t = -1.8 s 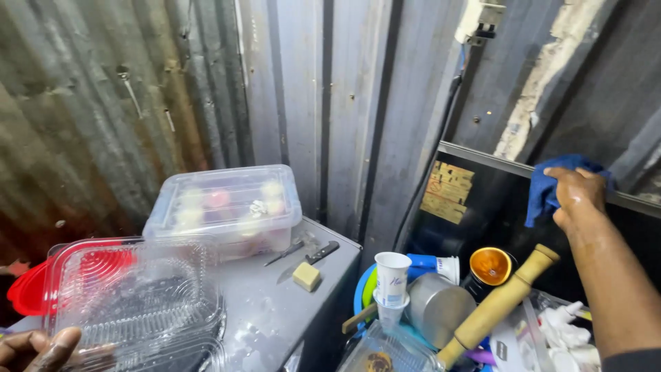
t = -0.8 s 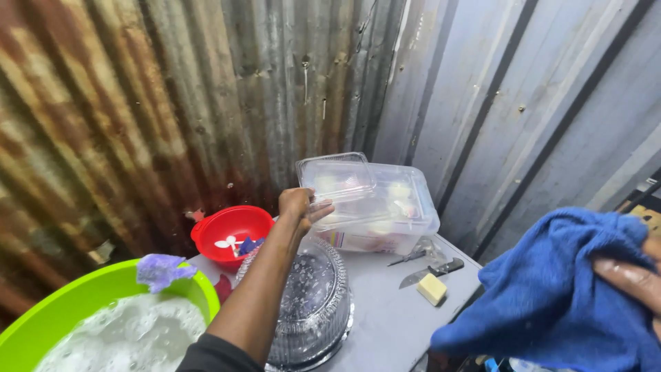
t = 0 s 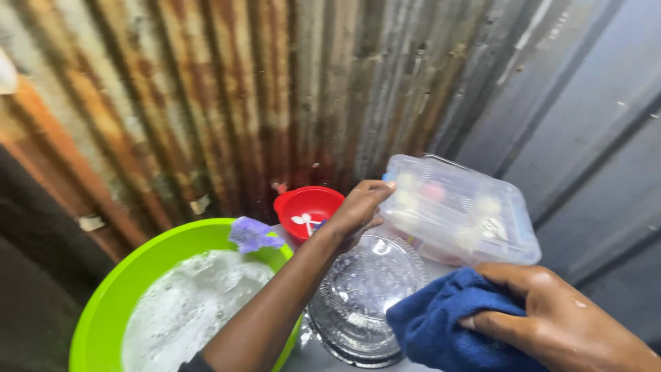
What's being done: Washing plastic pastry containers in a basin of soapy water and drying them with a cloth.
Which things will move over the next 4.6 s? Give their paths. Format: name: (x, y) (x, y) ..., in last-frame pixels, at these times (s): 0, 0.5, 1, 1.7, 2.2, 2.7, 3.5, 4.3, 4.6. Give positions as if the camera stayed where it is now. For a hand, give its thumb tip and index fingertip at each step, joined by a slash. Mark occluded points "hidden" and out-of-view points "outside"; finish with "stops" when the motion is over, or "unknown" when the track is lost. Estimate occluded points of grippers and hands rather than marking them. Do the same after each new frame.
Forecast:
blue cloth: (454, 322) (284, 240) (207, 269) (191, 280) (171, 310) (203, 319) (216, 323) (180, 300) (176, 332)
left hand: (394, 184)/(391, 187) (241, 268)/(234, 277) (184, 254)/(194, 243) (213, 306)/(203, 264) (197, 342)/(185, 322) (199, 323)/(204, 328) (212, 326)/(214, 315) (198, 316)/(195, 319) (189, 329)/(193, 330)
right hand: (464, 320)/(443, 297) (278, 235)/(277, 213) (208, 295)/(209, 287) (181, 290)/(198, 283) (194, 320)/(155, 301) (220, 304)/(210, 300) (208, 343)/(202, 348) (227, 333)/(162, 300) (172, 312)/(168, 302)

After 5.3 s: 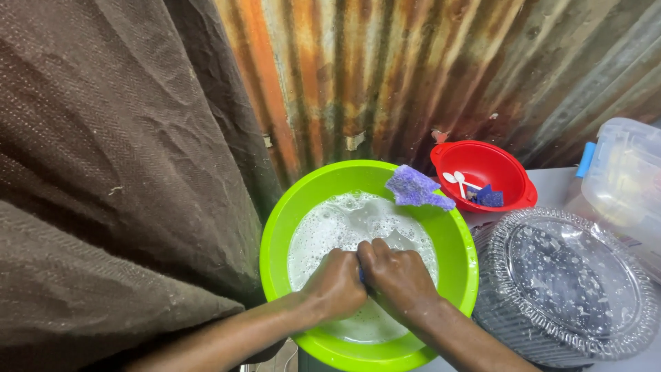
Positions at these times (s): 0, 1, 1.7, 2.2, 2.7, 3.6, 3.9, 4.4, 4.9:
blue cloth: (362, 275) (375, 278) (448, 247) (617, 343) outside outside outside outside outside
left hand: (356, 288)/(369, 287) (365, 279)/(392, 268) (407, 261)/(421, 243) (547, 229)/(525, 170) outside/(624, 197) outside outside outside outside
right hand: (375, 270)/(370, 262) (363, 285)/(357, 284) (453, 262)/(460, 236) outside/(659, 319) outside outside outside outside outside

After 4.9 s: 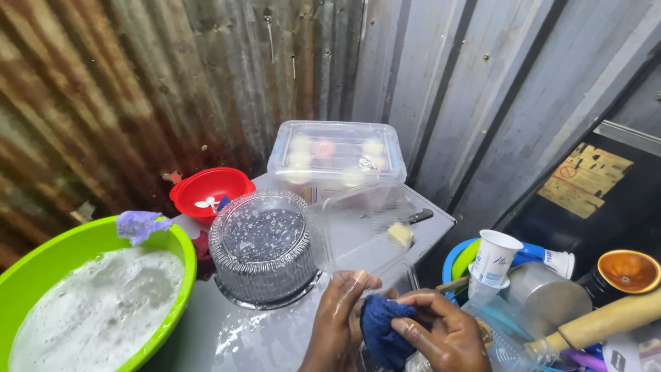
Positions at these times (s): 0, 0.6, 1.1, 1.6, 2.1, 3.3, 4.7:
blue cloth: (386, 329) (485, 323) (362, 281) (352, 292) (382, 265) (372, 266) (365, 325)
clear hinged plastic pastry container: (370, 263) (361, 270) (338, 242) (338, 240) (342, 232) (311, 261) (295, 245)
left hand: (363, 277)/(366, 284) (342, 293)/(346, 279) (334, 268)/(357, 250) (329, 259)/(349, 245) (347, 265)/(369, 247) (328, 283)/(342, 251) (288, 258)/(307, 240)
right hand: (397, 322)/(399, 306) (527, 261)/(492, 266) (348, 310)/(347, 272) (337, 316)/(329, 297) (374, 271)/(379, 246) (384, 266)/(393, 229) (374, 292)/(368, 277)

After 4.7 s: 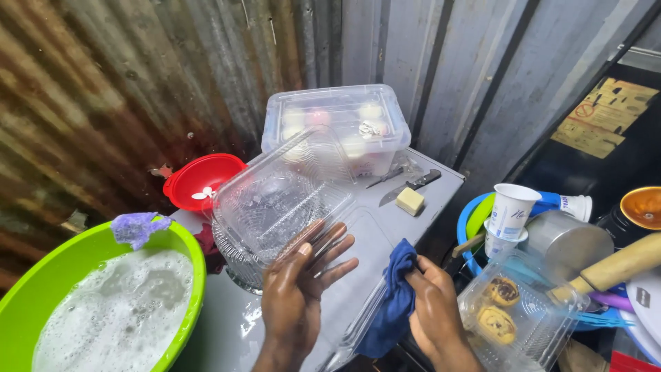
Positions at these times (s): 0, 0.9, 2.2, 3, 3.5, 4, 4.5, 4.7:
blue cloth: (395, 300) (388, 291) (387, 268) (432, 261) (366, 272) (345, 280) (359, 265) (353, 271)
clear hinged plastic pastry container: (315, 232) (304, 233) (335, 236) (339, 223) (362, 232) (375, 250) stops
left hand: (307, 245)/(323, 222) (307, 245)/(312, 216) (346, 254)/(350, 228) (340, 251)/(346, 226) (353, 270)/(359, 273) (349, 256)/(339, 237) (346, 251)/(342, 240) (353, 258)/(343, 238)
right hand: (400, 266)/(391, 250) (392, 275)/(398, 262) (397, 244)/(400, 224) (440, 216)/(445, 193) (363, 257)/(353, 234) (350, 277)/(332, 255) (381, 277)/(362, 254) (364, 268)/(358, 255)

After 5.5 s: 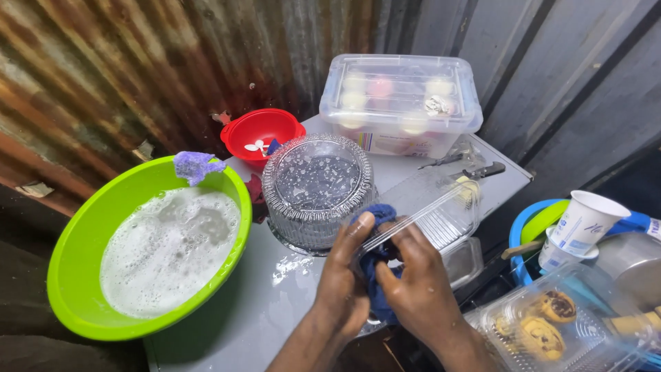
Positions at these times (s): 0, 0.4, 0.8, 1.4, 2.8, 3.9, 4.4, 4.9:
blue cloth: (379, 258) (379, 265) (352, 287) (345, 261) (341, 267) (361, 250) (363, 255) (351, 291)
clear hinged plastic pastry container: (413, 229) (408, 241) (385, 253) (394, 253) (374, 271) (386, 290) (353, 288) (336, 274)
left hand: (370, 217)/(370, 220) (337, 220)/(363, 236) (344, 228)/(374, 207) (324, 213)/(352, 193) (328, 229)/(347, 211) (340, 247)/(354, 229) (329, 251)/(340, 217) (319, 261)/(318, 202)
right hand: (381, 262)/(371, 230) (378, 255)/(370, 228) (350, 277)/(349, 250) (348, 259)/(341, 218) (346, 264)/(332, 242) (363, 244)/(358, 218) (368, 234)/(371, 212) (347, 279)/(362, 289)

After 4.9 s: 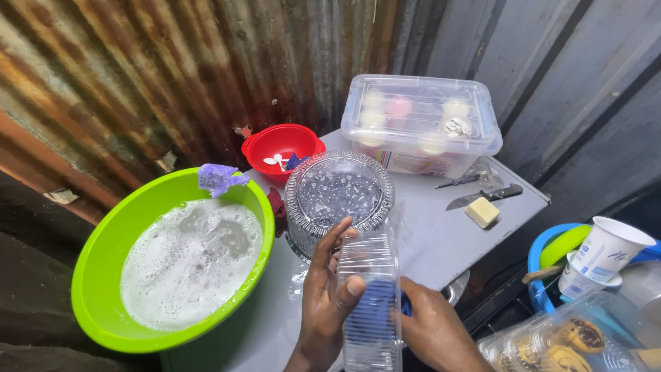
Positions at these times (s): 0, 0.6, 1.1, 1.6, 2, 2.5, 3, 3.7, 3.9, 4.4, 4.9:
blue cloth: (376, 310) (412, 272) (390, 267) (387, 269) (389, 269) (387, 281) (413, 287) (462, 239) (445, 231) (390, 266) (361, 253)
clear hinged plastic pastry container: (372, 295) (391, 301) (391, 245) (377, 243) (369, 237) (378, 227) (365, 233) (377, 255) (379, 260) (377, 271) (384, 278)
left hand: (359, 282)/(350, 221) (356, 280)/(381, 270) (372, 262)/(393, 245) (375, 254)/(385, 233) (362, 246)/(385, 238) (368, 240)/(374, 216) (354, 240)/(373, 227) (378, 268)/(387, 250) (379, 266)/(394, 249) (372, 271)/(378, 244) (392, 293)/(378, 227)
right hand: (372, 298)/(386, 308) (421, 274)/(409, 246) (393, 285)/(393, 275) (391, 278)/(385, 278) (386, 280)/(374, 274) (387, 298)/(373, 279) (432, 314)/(410, 291) (459, 253)/(472, 235) (462, 252)/(446, 214) (395, 279)/(380, 242) (361, 269)/(351, 245)

